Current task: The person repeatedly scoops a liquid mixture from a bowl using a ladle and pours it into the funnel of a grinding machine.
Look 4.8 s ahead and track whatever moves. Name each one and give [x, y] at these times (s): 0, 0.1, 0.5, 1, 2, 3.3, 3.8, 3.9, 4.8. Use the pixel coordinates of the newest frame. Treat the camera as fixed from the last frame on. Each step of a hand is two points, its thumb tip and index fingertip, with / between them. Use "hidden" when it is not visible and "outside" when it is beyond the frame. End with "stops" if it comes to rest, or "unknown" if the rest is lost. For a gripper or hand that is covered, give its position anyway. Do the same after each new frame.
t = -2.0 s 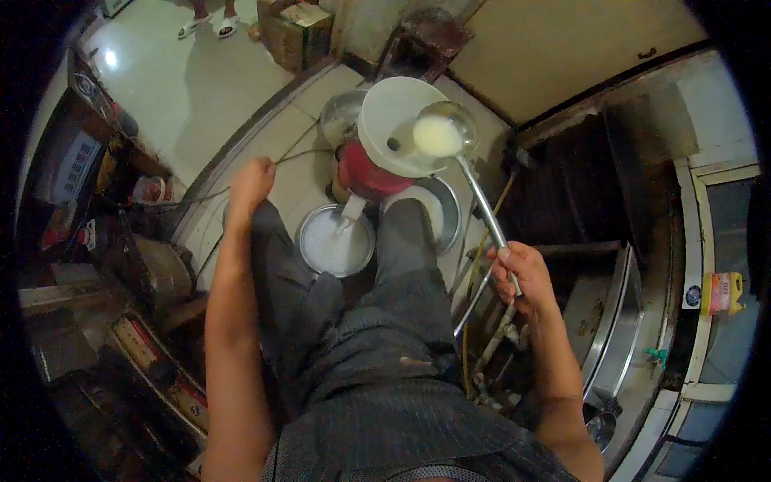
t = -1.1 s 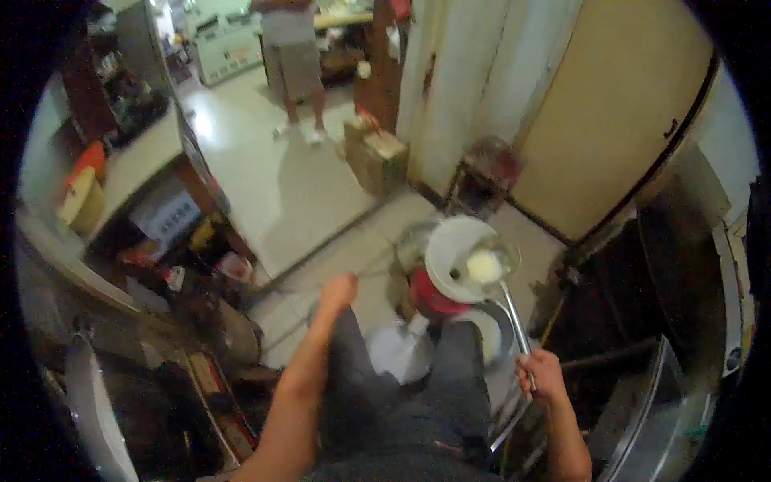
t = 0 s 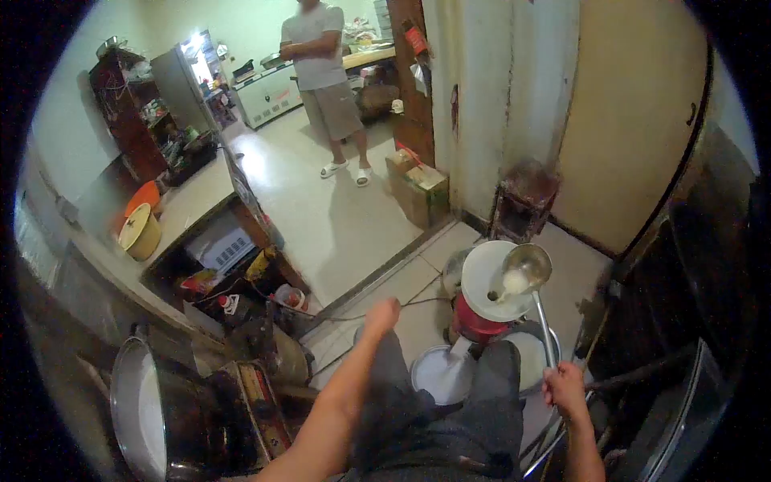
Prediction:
long-handled metal ladle: [540, 311] [540, 309] [541, 307] [545, 312] [528, 365] [562, 345] [547, 308] [537, 308] [519, 311]
right hand: [548, 371]/[549, 380] [548, 372]/[550, 380] [547, 375]/[549, 379] [545, 382]/[555, 370] [516, 388]/[517, 391] [571, 383]/[568, 390] [574, 360]/[564, 370] [565, 359]/[557, 369] [543, 361]/[538, 368]

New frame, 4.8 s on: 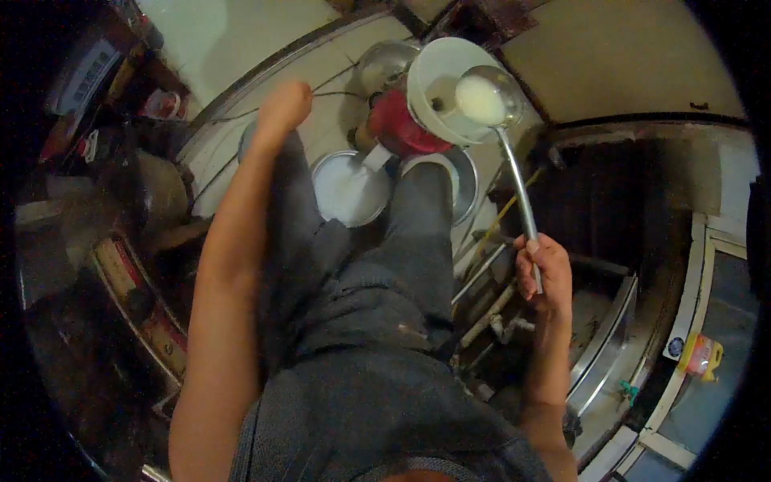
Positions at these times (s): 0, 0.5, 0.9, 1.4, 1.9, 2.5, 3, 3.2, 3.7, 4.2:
long-handled metal ladle: [511, 158] [519, 158] [518, 157] [520, 162] [519, 164] [519, 161] [513, 161] [527, 173] [465, 209] [437, 212]
right hand: [533, 241]/[520, 245] [535, 241]/[523, 245] [532, 241]/[521, 246] [530, 245]/[520, 250] [527, 248]/[519, 252] [522, 247]/[518, 251] [512, 257]/[523, 248] [499, 251]/[506, 247] [450, 242]/[456, 242] [430, 237]/[427, 241]

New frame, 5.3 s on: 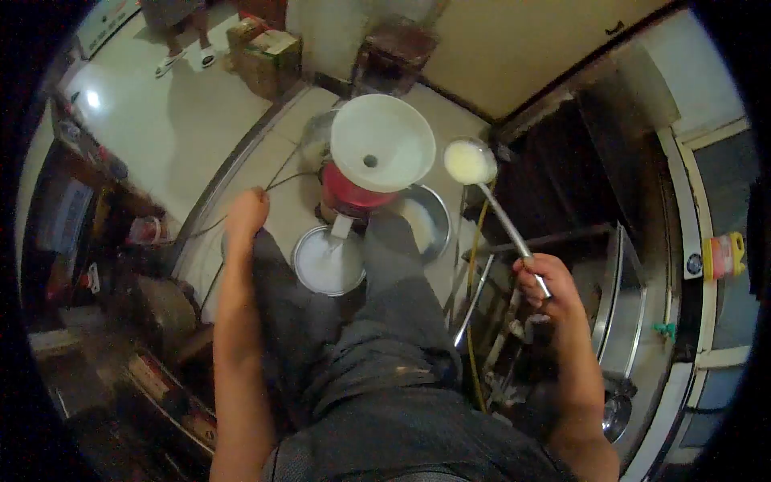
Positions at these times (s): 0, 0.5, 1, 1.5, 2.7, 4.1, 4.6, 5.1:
long-handled metal ladle: [495, 205] [465, 223] [460, 216] [460, 217] [459, 208] [468, 197] [476, 225] [443, 254]
left hand: [263, 195]/[260, 196] [255, 216]/[254, 215] [261, 217]/[259, 218] [261, 216]/[259, 218] [263, 215]/[260, 215] [263, 210]/[255, 214] [265, 213]/[260, 213] [269, 213]/[260, 214]
right hand: [526, 259]/[519, 269] [498, 284]/[489, 292] [485, 279]/[483, 287] [487, 277]/[482, 286] [477, 274]/[482, 280] [479, 278]/[482, 269] [454, 282]/[460, 277] [433, 273]/[436, 275]

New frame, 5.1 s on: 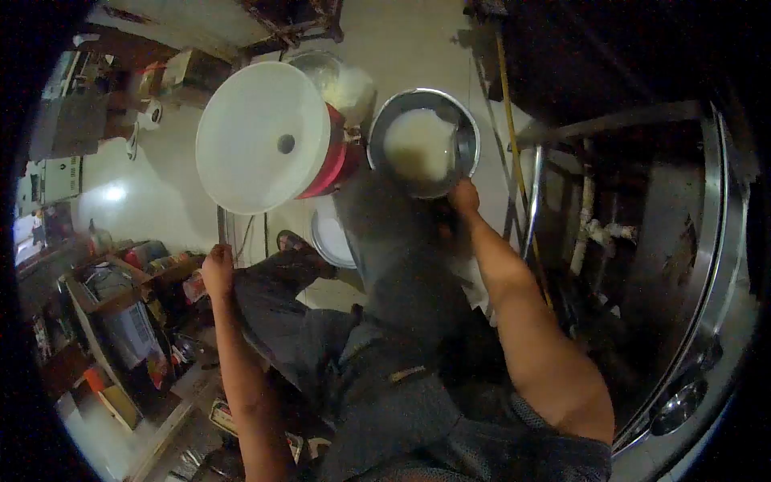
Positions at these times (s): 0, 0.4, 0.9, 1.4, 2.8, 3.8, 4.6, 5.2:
long-handled metal ladle: [458, 157] [418, 161] [431, 173] [438, 190] [303, 211] [343, 164] [463, 161] [425, 186]
left hand: [227, 247]/[226, 248] [227, 244]/[226, 245] [223, 246]/[224, 246] [214, 254]/[218, 252] outside [215, 318]/[210, 307] [222, 287]/[221, 279] [228, 284]/[226, 275]
right hand: [452, 187]/[459, 185] [429, 190]/[430, 188] [454, 217]/[459, 221] [487, 265]/[488, 275] [395, 314]/[402, 302] [434, 291]/[445, 271] [467, 208]/[476, 205] [447, 228]/[450, 233]

